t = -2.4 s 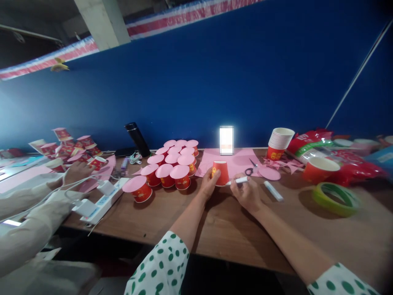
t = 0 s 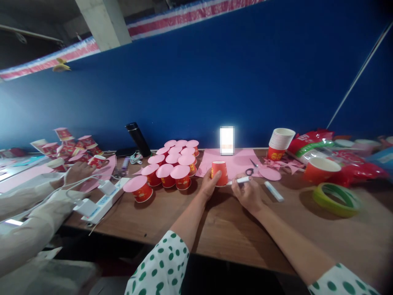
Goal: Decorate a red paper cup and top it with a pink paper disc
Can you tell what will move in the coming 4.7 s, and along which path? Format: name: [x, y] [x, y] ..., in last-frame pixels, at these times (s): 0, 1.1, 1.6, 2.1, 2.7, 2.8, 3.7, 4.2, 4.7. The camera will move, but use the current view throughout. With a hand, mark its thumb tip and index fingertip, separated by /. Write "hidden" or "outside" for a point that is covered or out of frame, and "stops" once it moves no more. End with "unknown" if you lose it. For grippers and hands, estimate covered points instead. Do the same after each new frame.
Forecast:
left hand: [220, 172]/[220, 168] [220, 172]/[221, 170] [220, 172]/[221, 170] [213, 168]/[218, 167] [215, 169]/[218, 168] [215, 169]/[218, 168] [208, 166]/[210, 166] [212, 168]/[213, 166] [219, 170]/[216, 164]
right hand: [235, 180]/[235, 182] [236, 179]/[236, 181] [235, 179]/[235, 181] [239, 175]/[236, 168] [231, 181]/[239, 170] [232, 181]/[240, 170] [234, 183]/[238, 171] [232, 178]/[236, 167] [230, 179]/[235, 164]

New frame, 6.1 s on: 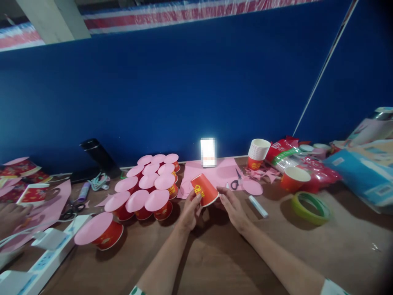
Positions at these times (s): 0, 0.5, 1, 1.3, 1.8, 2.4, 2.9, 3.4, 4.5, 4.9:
red paper cup: [204, 189] [197, 187] [199, 187] [199, 188] [200, 188] [201, 188] [201, 188] [196, 190] [198, 189] [204, 193]
white marker pen: hidden [226, 197] [225, 197] [226, 199] [227, 199] [228, 197] [232, 194] [231, 197] [233, 196] [230, 207]
left hand: [201, 194]/[200, 188] [193, 190]/[195, 186] [194, 191]/[197, 187] [194, 191]/[197, 188] [195, 191]/[198, 188] [195, 191]/[198, 189] [195, 191]/[199, 187] [187, 192]/[197, 188] [192, 190]/[198, 186] [194, 190]/[205, 190]
right hand: [222, 194]/[218, 189] [232, 198]/[226, 195] [231, 201]/[222, 197] [231, 202]/[225, 199] [231, 202]/[226, 202] [232, 200]/[225, 198] [228, 193]/[226, 188] [226, 195]/[224, 190] [228, 194]/[226, 191] [227, 204]/[223, 202]

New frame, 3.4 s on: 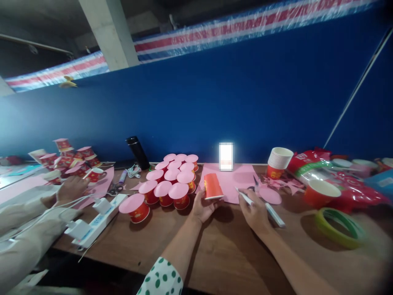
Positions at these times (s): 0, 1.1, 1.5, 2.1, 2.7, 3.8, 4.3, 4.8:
red paper cup: [212, 187] [214, 187] [219, 191] [219, 192] [220, 193] [222, 196] stops
white marker pen: [245, 197] [247, 196] [244, 204] [239, 208] [239, 207] [246, 202] stops
left hand: [205, 188]/[213, 186] [209, 187]/[215, 184] [211, 187]/[220, 189] [213, 188]/[221, 188] [214, 188]/[222, 186] [216, 190]/[225, 190] stops
right hand: [241, 196]/[239, 191] [243, 194]/[241, 192] [240, 202]/[237, 200] [236, 206]/[233, 207] [236, 204]/[234, 206] [243, 199]/[241, 201] stops

